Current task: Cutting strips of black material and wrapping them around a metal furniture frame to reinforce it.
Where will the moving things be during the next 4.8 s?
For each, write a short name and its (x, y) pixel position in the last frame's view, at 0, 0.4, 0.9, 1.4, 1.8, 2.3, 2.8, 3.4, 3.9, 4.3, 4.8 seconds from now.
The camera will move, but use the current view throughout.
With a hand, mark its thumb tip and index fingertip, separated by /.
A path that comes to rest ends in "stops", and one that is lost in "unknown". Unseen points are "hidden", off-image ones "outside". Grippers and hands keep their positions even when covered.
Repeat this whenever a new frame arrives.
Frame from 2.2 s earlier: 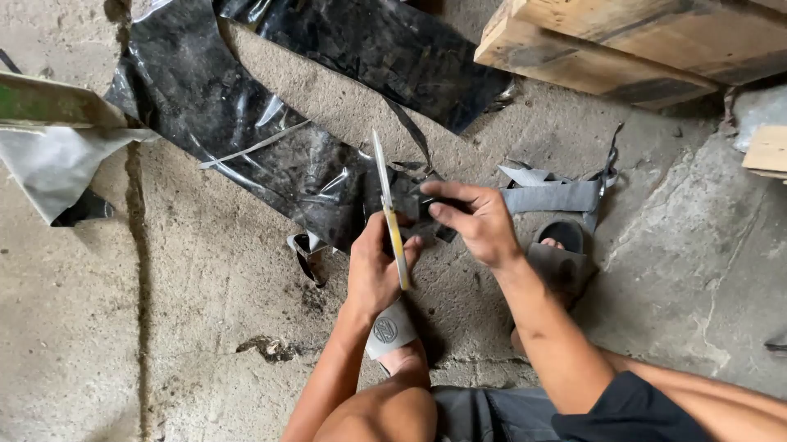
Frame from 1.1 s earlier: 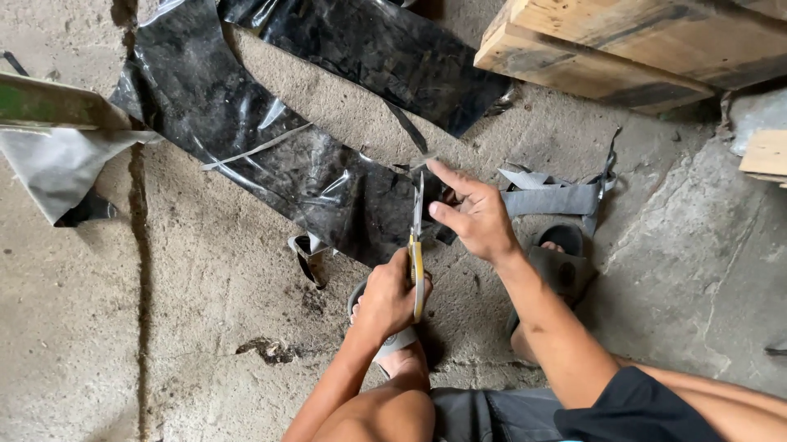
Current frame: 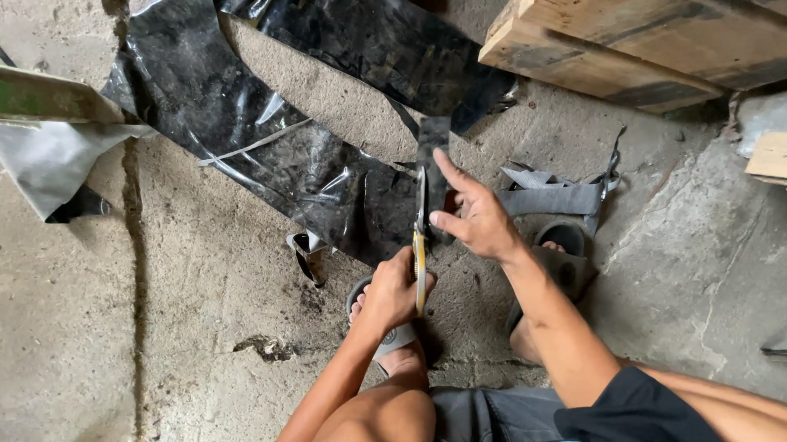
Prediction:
yellow-handled scissors: (419, 236) (422, 233) (413, 231) (403, 219) (361, 217) (364, 226) (369, 229) (336, 241) (281, 267) (173, 319) (309, 306)
long curved black vinyl sheet: (246, 135) (246, 135) (246, 135) (246, 135) (246, 135) (246, 135) (246, 135) (246, 135) (276, 154) (270, 298) (247, 285)
short black vinyl strip: (434, 172) (436, 174) (425, 192) (440, 208) (578, 180) (659, 157) (486, 214) (389, 164) (386, 209) (431, 166) (398, 209)
left hand: (427, 278)/(419, 273) (431, 275)/(425, 271) (428, 273)/(426, 260) (432, 258)/(430, 251) (394, 243)/(389, 237) (388, 251)/(384, 249) (391, 255)/(381, 251) (364, 252)/(353, 243) (317, 249)/(298, 247) (159, 331)/(153, 353) (335, 329)/(337, 332)
right hand: (431, 218)/(433, 151) (435, 204)/(441, 149) (426, 229)/(424, 169) (437, 241)/(426, 183) (576, 212)/(578, 160) (650, 158)/(666, 152) (488, 220)/(488, 207) (389, 186)/(397, 158) (362, 237)/(364, 233) (434, 165)/(458, 152) (386, 237)/(398, 220)

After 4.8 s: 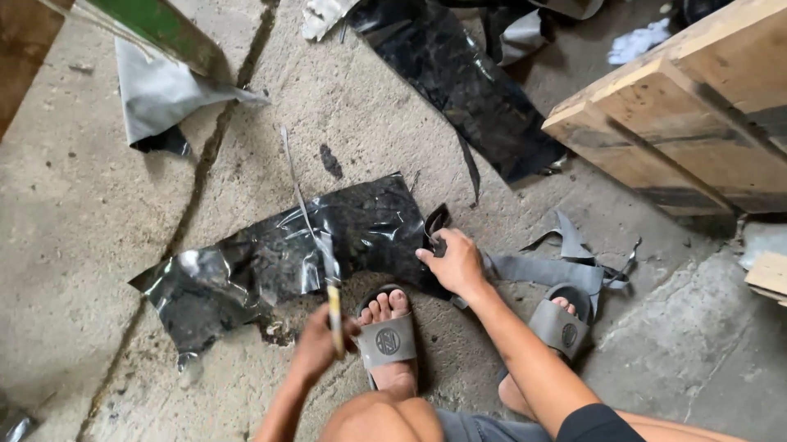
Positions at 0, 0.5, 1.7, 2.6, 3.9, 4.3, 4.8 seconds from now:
yellow-handled scissors: (333, 292) (294, 252) (372, 294) (393, 298) (396, 289) (399, 283) (406, 279)
long curved black vinyl sheet: (285, 255) (302, 203) (256, 119) (263, 131) (270, 153) (274, 158) (286, 165)
short black vinyl strip: (437, 230) (451, 205) (424, 203) (419, 223) (423, 216) (425, 218) (436, 210)
left hand: (352, 321)/(353, 325) (313, 277)/(315, 278) (386, 327)/(390, 304) (407, 330)/(397, 324) (408, 326)/(401, 317) (409, 315)/(401, 311) (410, 314)/(403, 316)
right hand: (419, 251)/(432, 240) (435, 219)/(442, 215) (401, 230)/(414, 218) (402, 251)/(399, 222) (403, 248)/(406, 221) (405, 260)/(411, 216) (413, 247)/(421, 213)

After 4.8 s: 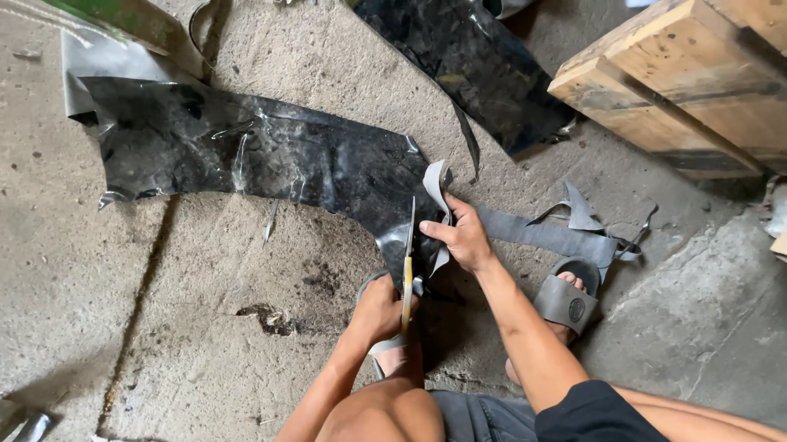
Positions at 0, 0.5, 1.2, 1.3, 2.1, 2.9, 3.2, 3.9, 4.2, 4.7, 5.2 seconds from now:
yellow-handled scissors: (408, 262) (416, 255) (426, 243) (426, 240) (439, 226) (406, 232) (321, 246) (250, 292) outside hidden hidden
long curved black vinyl sheet: (271, 147) (285, 160) (292, 164) stops
short black vinyl strip: (437, 187) (446, 184) (463, 184) (465, 184) (498, 200) (538, 192) (402, 234) (312, 245) outside hidden hidden
black vinyl offcut: hidden hidden hidden hidden (482, 245) (496, 213) (362, 258) (281, 279) outside hidden hidden
wide black vinyl sheet: (467, 64) (467, 64) (467, 64) (467, 64) (467, 64) (467, 64) (454, 49) (424, 77) stops
small grey-backed vinyl scrap: outside outside outside outside outside outside outside (513, 46) (733, 94) hidden hidden
left hand: (413, 298)/(407, 300) (419, 297)/(405, 308) (431, 280)/(416, 289) (427, 282)/(417, 293) (479, 265)/(452, 238) (427, 272)/(411, 247) (368, 272)/(359, 248) (305, 303)/(271, 299) outside unknown
right hand: (413, 228)/(421, 190) (428, 215)/(434, 182) (437, 213)/(448, 181) (439, 212)/(450, 181) (474, 217)/(482, 193) (508, 180)/(518, 143) (478, 113)/(506, 73) (494, 66)/(501, 51) outside unknown

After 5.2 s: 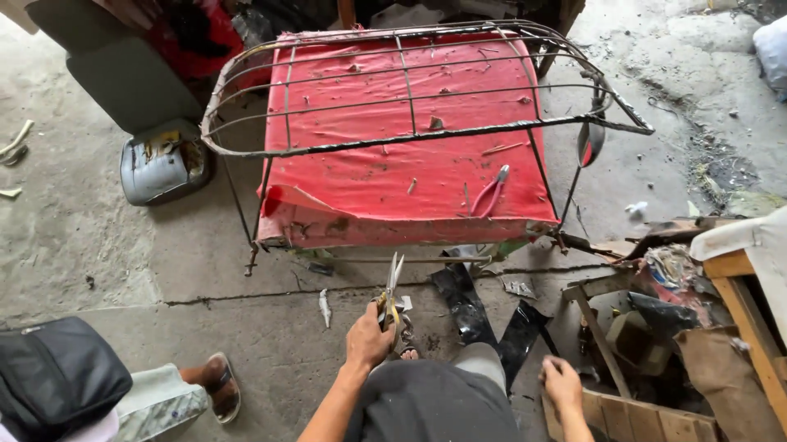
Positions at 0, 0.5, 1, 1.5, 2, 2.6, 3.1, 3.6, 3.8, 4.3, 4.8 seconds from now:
yellow-handled scissors: (389, 298) (421, 223) (377, 169) (344, 185) (360, 218) (340, 259) (280, 317) (195, 242) (168, 231) (87, 158) (115, 54)
short black vinyl strip: (403, 304) (409, 235) (397, 156) (406, 175) stops
black vinyl offcut: hidden hidden (413, 154) (401, 182) (407, 180) stops
small grey-backed vinyl scrap: hidden hidden (423, 156) (434, 169) (438, 164) (438, 164) (438, 164) (438, 164) (438, 164) hidden hidden
left hand: (392, 323)/(381, 317) (418, 240)/(408, 229) (373, 188)/(364, 173) (347, 205)/(335, 196) (356, 235)/(347, 230) (342, 276)/(327, 274) (283, 342)/(260, 331) (203, 254)/(190, 262) (162, 248)/(148, 253) (93, 163)/(78, 174) (116, 58)/(109, 70)
right hand: (546, 362)/(543, 359) (427, 227)/(417, 229) (418, 163)/(417, 157) (432, 186)/(440, 181) (448, 311)/(443, 314) (399, 410)/(395, 407) (398, 399)/(396, 397) (361, 336)/(366, 339) (297, 289)/(302, 293) (162, 175)/(173, 178) (172, 41)/(181, 42)

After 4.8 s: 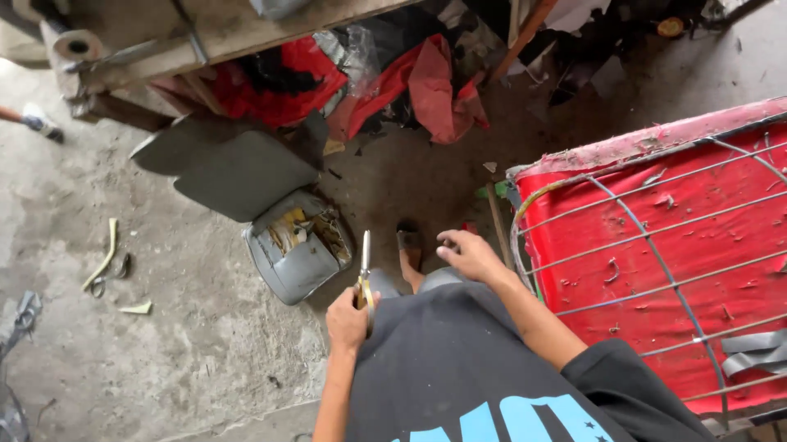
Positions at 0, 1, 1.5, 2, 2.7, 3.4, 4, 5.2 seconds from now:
yellow-handled scissors: (364, 280) (396, 94) (390, 117) (438, 87) outside outside outside outside
curled grey and black vinyl strip: hidden hidden (382, 138) (425, 123) (586, 3) outside outside outside
left hand: (380, 295)/(365, 303) (399, 107)/(394, 102) (405, 134)/(395, 128) (443, 112)/(440, 102) outside outside outside outside
right hand: (442, 253)/(439, 240) (533, 212)/(551, 216) (451, 170)/(449, 169) (583, 147)/(598, 154) outside outside outside outside

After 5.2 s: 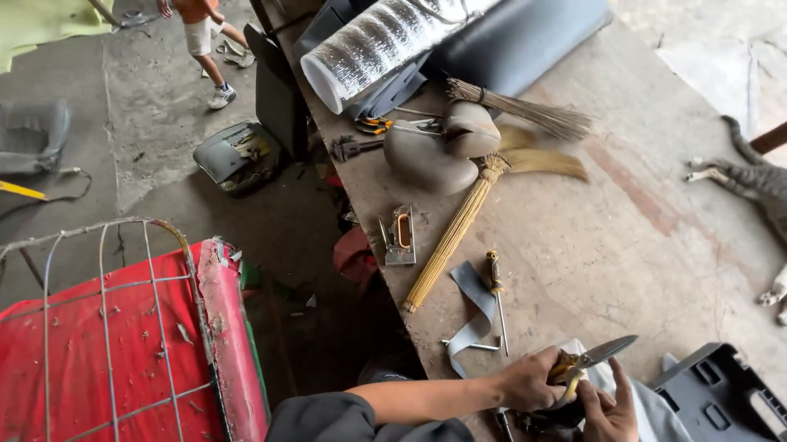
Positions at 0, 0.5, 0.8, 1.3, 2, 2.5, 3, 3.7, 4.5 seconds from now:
yellow-handled scissors: (578, 365) (516, 339) (518, 331) (511, 365) (487, 385) (487, 417) (502, 424) outside outside
glossy black vinyl piece with grey backing: (627, 405) (728, 414) (688, 240) (585, 307) (578, 326) (569, 318) (558, 324) (554, 331) (544, 337)
left hand: (572, 393)/(563, 376) (523, 368)/(510, 360) (513, 362)/(508, 350) (493, 384)/(483, 374) (481, 409)/(457, 399) (470, 439)/(470, 423) outside/(482, 429) outside outside
right hand: (585, 382)/(611, 359) (661, 351)/(656, 346) (619, 387)/(626, 378) (577, 400)/(602, 394) (562, 416)/(600, 418) (581, 402)/(635, 411) (560, 440)/(623, 438) outside outside

